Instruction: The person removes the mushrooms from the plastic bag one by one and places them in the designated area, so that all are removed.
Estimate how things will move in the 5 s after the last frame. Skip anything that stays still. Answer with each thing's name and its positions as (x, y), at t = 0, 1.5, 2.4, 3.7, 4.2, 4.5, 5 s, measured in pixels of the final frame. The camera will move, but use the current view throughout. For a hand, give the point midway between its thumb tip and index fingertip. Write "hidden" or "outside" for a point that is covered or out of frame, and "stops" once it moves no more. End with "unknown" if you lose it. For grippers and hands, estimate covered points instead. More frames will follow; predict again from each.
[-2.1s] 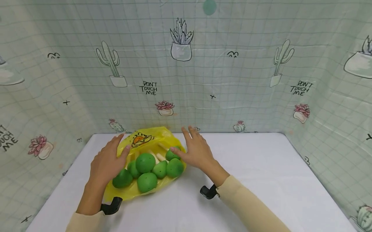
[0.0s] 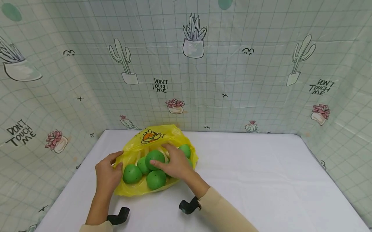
green toy mushroom with white stem: (155, 160) (155, 159) (162, 151) (204, 139) (208, 144) (208, 149) (209, 152)
right hand: (159, 151) (157, 156) (164, 148) (206, 138) (210, 143) (210, 149) (211, 152)

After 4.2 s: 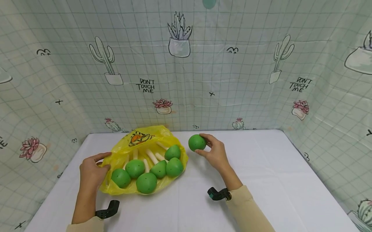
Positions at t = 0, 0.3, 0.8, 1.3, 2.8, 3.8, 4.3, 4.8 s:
green toy mushroom with white stem: (197, 143) (197, 148) (198, 152) (199, 152) (195, 150) stops
right hand: (199, 142) (199, 148) (201, 151) (202, 151) (196, 146) (178, 157) (175, 161) (174, 163)

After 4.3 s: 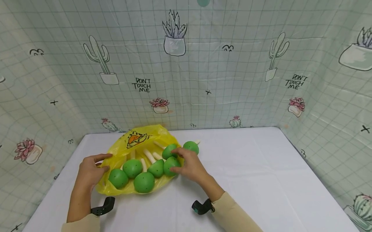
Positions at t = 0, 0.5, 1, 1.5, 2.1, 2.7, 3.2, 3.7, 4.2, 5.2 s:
green toy mushroom with white stem: (171, 166) (172, 166) (172, 167) (171, 167) (171, 167) (171, 165) (171, 162) (172, 161) (172, 157) (194, 137)
right hand: (172, 160) (171, 162) (172, 164) (173, 165) (172, 165) (172, 162) (173, 160) (173, 158) (175, 154) (197, 135)

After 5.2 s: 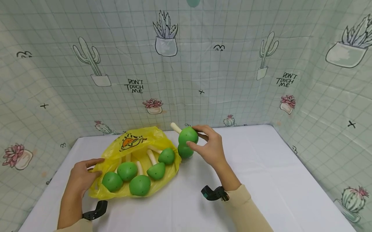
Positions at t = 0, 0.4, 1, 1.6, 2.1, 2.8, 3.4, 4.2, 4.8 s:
green toy mushroom with white stem: (188, 137) (199, 135) (202, 141) (202, 146) (202, 148) stops
right hand: (191, 135) (202, 133) (206, 138) (205, 143) (204, 145) (204, 143) (205, 139) (194, 138) (178, 147)

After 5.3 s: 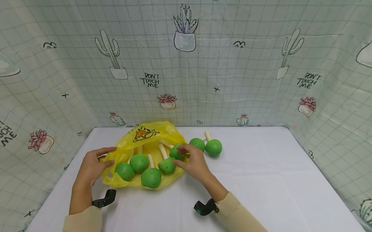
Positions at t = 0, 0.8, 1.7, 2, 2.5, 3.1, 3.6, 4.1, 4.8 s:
green toy mushroom with white stem: (167, 165) (166, 165) (167, 164) (167, 164) (166, 161) (166, 156) (180, 143) (205, 132) (225, 133)
right hand: (177, 155) (171, 163) (171, 164) (171, 163) (172, 160) (174, 154) (188, 142) (212, 131) (232, 133)

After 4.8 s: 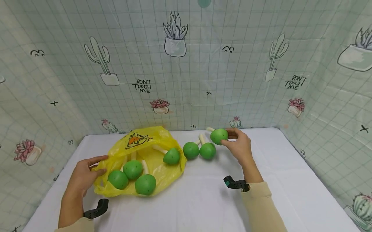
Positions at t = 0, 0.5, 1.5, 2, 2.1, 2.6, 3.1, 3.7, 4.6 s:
green toy mushroom with white stem: (219, 136) (223, 141) (224, 150) stops
right hand: (225, 135) (229, 139) (229, 148) (228, 147) (228, 147) (229, 141) (223, 136) (184, 149) (147, 177)

